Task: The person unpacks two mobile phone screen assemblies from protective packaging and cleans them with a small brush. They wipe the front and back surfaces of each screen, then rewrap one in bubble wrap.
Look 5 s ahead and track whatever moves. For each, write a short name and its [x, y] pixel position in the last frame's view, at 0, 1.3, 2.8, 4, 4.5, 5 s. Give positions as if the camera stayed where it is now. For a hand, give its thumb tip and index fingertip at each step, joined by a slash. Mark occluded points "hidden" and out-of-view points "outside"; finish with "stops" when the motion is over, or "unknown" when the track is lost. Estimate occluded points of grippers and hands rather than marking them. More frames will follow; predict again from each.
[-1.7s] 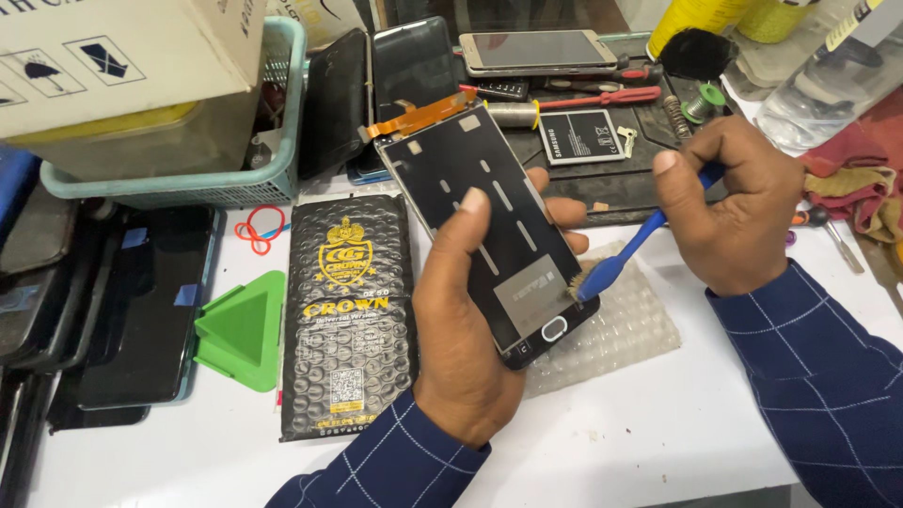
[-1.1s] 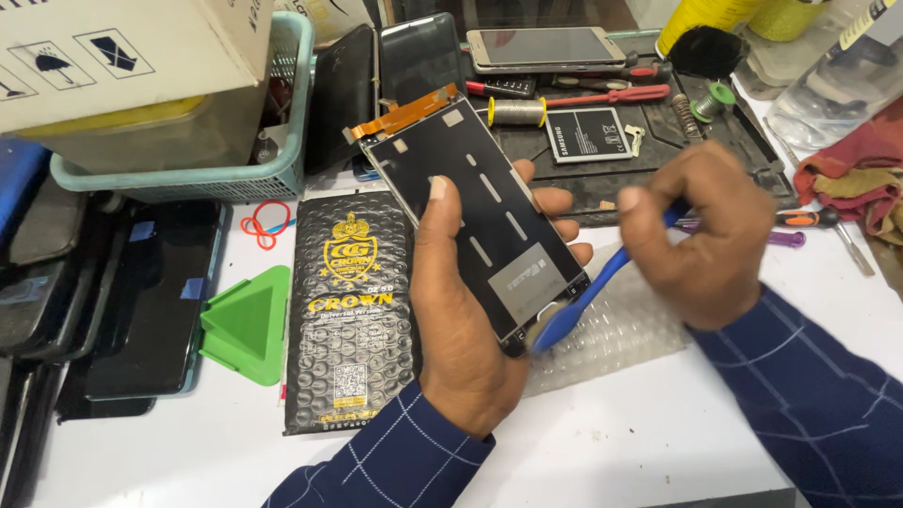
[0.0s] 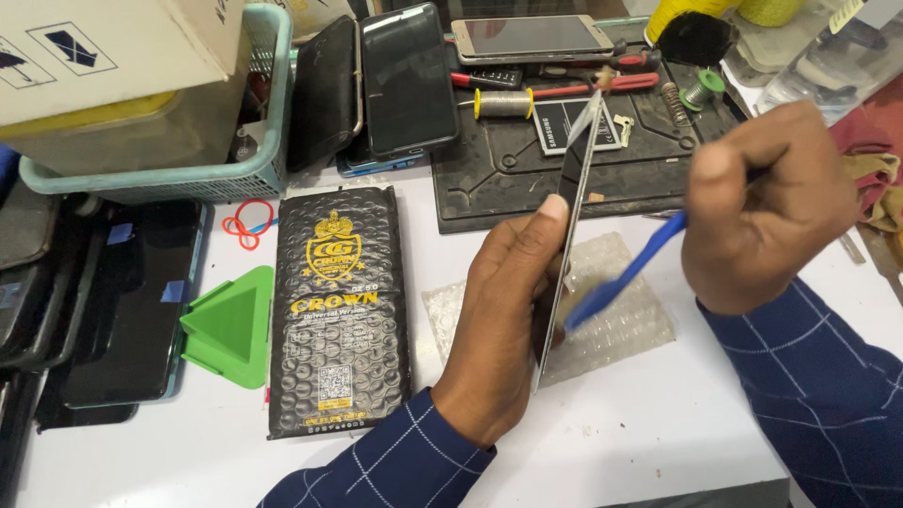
white phone screen assembly: [567, 240] [572, 248] [593, 293] [555, 303] stops
blue toothbrush: [672, 230] [717, 120] [791, 171] [676, 136] [632, 174] [624, 172]
left hand: [547, 204]/[568, 248] [573, 236]/[566, 281] [594, 306]/[594, 245] [543, 221]/[567, 226] [547, 223]/[555, 245] [539, 219]/[555, 224]
right hand: [708, 155]/[721, 178] [790, 62]/[771, 119] [654, 156]/[620, 170] [690, 118]/[670, 143] [620, 160]/[659, 163] [615, 165]/[660, 161]

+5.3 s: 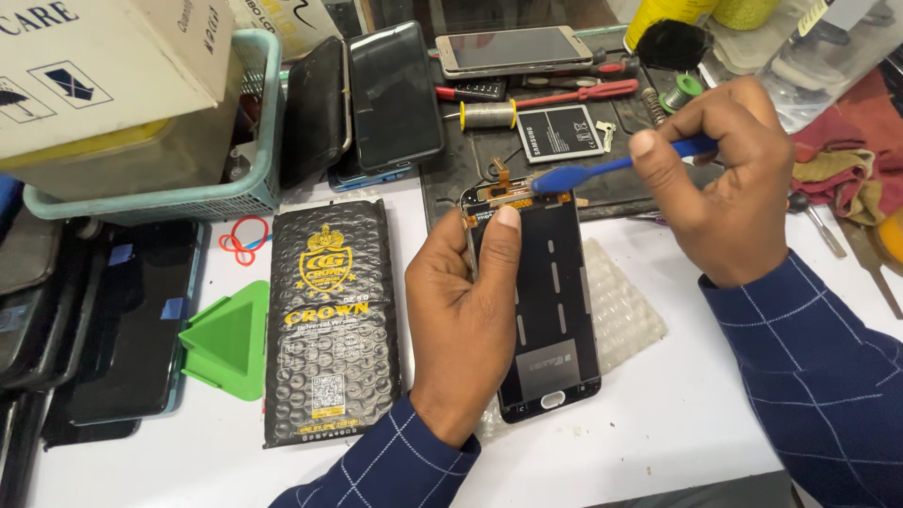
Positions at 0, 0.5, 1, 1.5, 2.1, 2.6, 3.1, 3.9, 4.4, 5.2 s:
white phone screen assembly: [533, 296] [526, 289] [536, 286] [533, 289] [567, 330] [557, 328] [556, 327] [556, 328] [554, 322] [562, 326]
blue toothbrush: [628, 161] [663, 143] [640, 165] [674, 233] [741, 295] [705, 318] [647, 327] [668, 298] [633, 197] [638, 193]
left hand: [510, 218]/[527, 232] [492, 213]/[515, 218] [476, 202]/[510, 200] [488, 207]/[518, 198] [573, 254]/[588, 261] [557, 247]/[572, 251] [543, 249]/[565, 253] [550, 250]/[568, 257] [545, 247]/[565, 251] [544, 245]/[556, 279]
right hand: [637, 139]/[663, 152] [679, 116]/[694, 140] [641, 143]/[646, 166] [646, 175]/[648, 207] [647, 223]/[584, 190] [639, 239]/[583, 211] [614, 256]/[574, 229] [631, 219]/[591, 206] [621, 150]/[635, 184] [627, 142]/[663, 177]

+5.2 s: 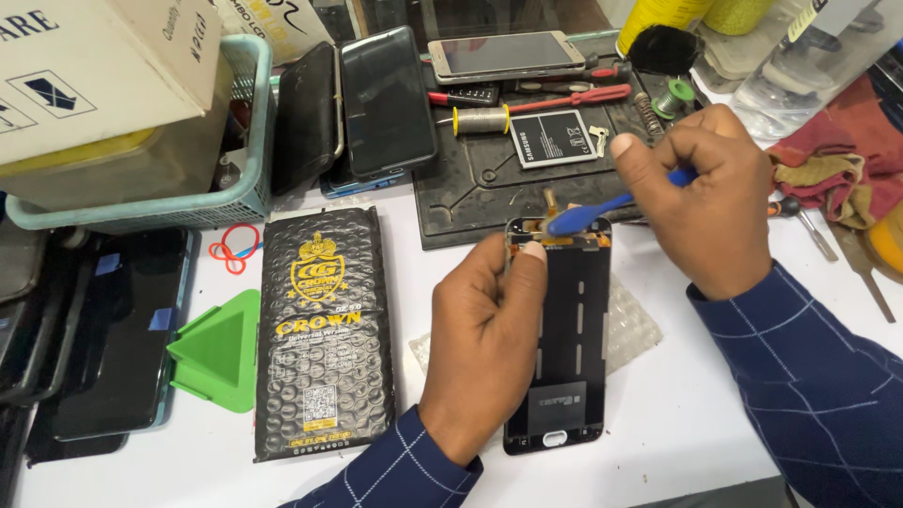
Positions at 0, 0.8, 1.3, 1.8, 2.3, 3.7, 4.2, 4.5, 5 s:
white phone screen assembly: [557, 333] [542, 323] [528, 305] [543, 306] [549, 316] [568, 285] [565, 285] [567, 251] [561, 290]
blue toothbrush: [632, 198] [638, 189] [641, 213] [645, 149] stops
left hand: [538, 251]/[551, 285] [511, 237]/[525, 276] [484, 227]/[515, 235] [494, 222]/[531, 233] [502, 225]/[527, 261] [562, 278]/[545, 231] [536, 251]/[543, 231] [530, 251]/[531, 224] [536, 261]/[570, 275]
right hand: [621, 146]/[657, 182] [638, 138]/[672, 169] [651, 163]/[672, 184] [657, 127]/[682, 144] [639, 156]/[625, 157] [596, 208]/[605, 235] [595, 205]/[605, 235] [632, 172]/[606, 207] [583, 236]/[538, 223]

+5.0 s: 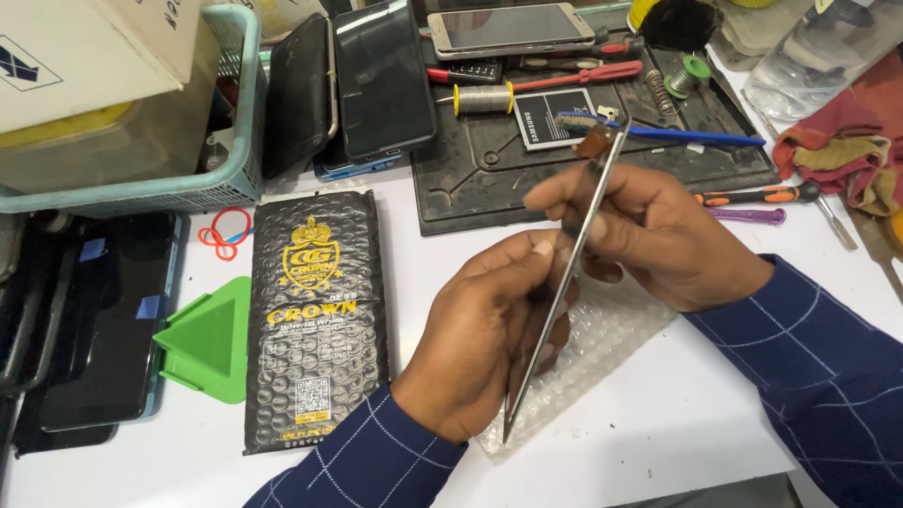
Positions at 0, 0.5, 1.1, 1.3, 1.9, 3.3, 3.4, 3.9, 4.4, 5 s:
white phone screen assembly: [564, 279] [567, 243] [577, 228] [568, 225] [608, 186] [701, 80] [680, 101] [616, 163] [577, 201] [593, 207]
clear bubble wrap sleeve: [557, 356] [557, 356] [557, 356] [557, 356] [557, 356] [585, 255] [587, 253] [568, 254] [555, 245] [565, 251]
left hand: [539, 249]/[574, 263] [504, 216]/[567, 227] [544, 242]/[557, 232] [547, 252]/[551, 229] [533, 240]/[537, 217] [599, 309]/[504, 181] [596, 312]/[501, 186] [589, 308]/[494, 193] [585, 294]/[484, 186] [590, 292]/[492, 185]
right hand: [588, 223]/[542, 209] [621, 170]/[586, 181] [624, 160]/[602, 174] [602, 199]/[583, 170] [669, 113]/[641, 128] [795, 38]/[760, 82] [763, 52]/[744, 86] [694, 114]/[685, 141] [635, 167]/[619, 169] [656, 174]/[670, 133]

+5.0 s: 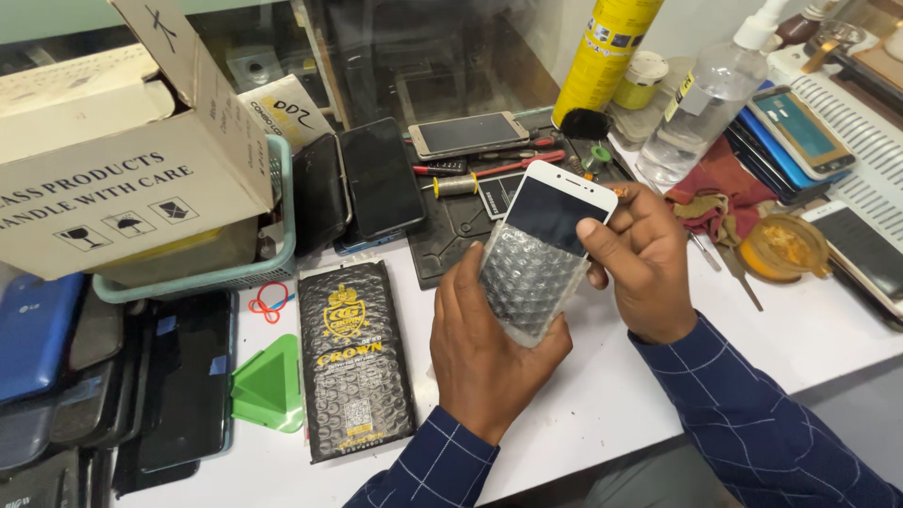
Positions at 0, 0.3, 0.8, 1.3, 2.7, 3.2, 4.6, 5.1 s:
white phone screen assembly: [547, 251] [555, 264] [560, 271] [557, 271] [530, 297] [532, 307] [533, 319] [542, 310]
clear bubble wrap sleeve: [529, 285] [535, 290] [540, 295] [538, 296] [525, 306] [527, 311] [530, 321] [539, 312]
left hand: [553, 315]/[472, 243] [568, 331]/[478, 247] [571, 328]/[492, 248] [570, 326]/[487, 251] [575, 327]/[471, 246] [581, 326]/[471, 254] [586, 342]/[480, 264] [595, 330]/[485, 255]
right hand: [587, 224]/[593, 195] [593, 252]/[616, 167] [605, 263]/[616, 198] [609, 257]/[629, 209] [566, 306]/[565, 272] [559, 344]/[551, 282] [543, 362]/[541, 302] [559, 340]/[568, 302]

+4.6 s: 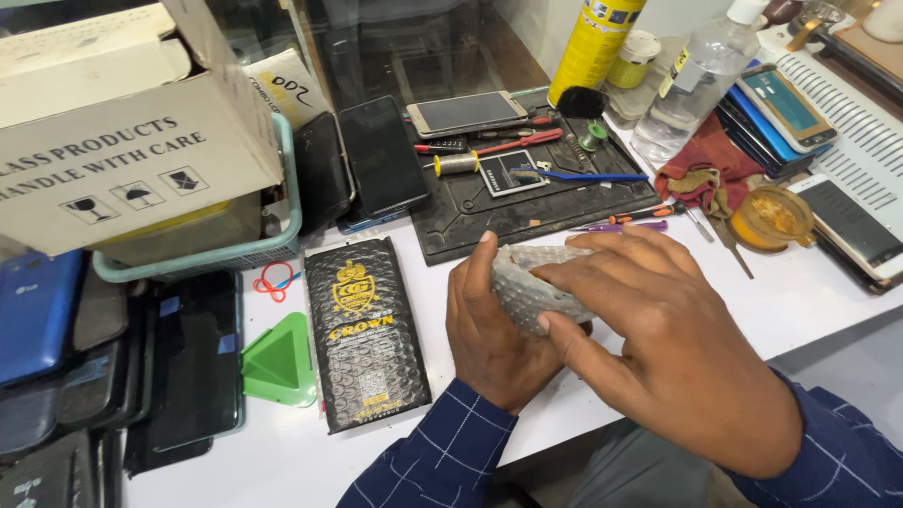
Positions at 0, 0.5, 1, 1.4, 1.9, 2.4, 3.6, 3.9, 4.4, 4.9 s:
white phone screen assembly: [540, 289] [548, 281] [538, 288] [536, 296] [526, 306] [513, 301] [533, 367] [568, 379] [577, 375] [573, 357]
clear bubble wrap sleeve: [539, 291] [548, 281] [538, 287] [536, 294] [526, 304] [513, 295] [532, 352] [561, 358] [571, 355] [571, 344]
left hand: [589, 313]/[487, 237] [597, 301]/[492, 227] [465, 309]/[395, 221] [539, 321]/[502, 240] [533, 318]/[523, 271] [486, 274]/[475, 234] [524, 404]/[522, 357] [542, 415]/[555, 365] [564, 411]/[557, 389] [574, 395]/[574, 369]
right hand: [553, 328]/[549, 272] [567, 308]/[574, 271] [573, 288]/[584, 256] [575, 311]/[582, 276] [564, 326]/[553, 285] [531, 310]/[521, 260] [563, 377]/[551, 337] [574, 393]/[569, 345] [584, 387]/[571, 315] [611, 384]/[644, 330]

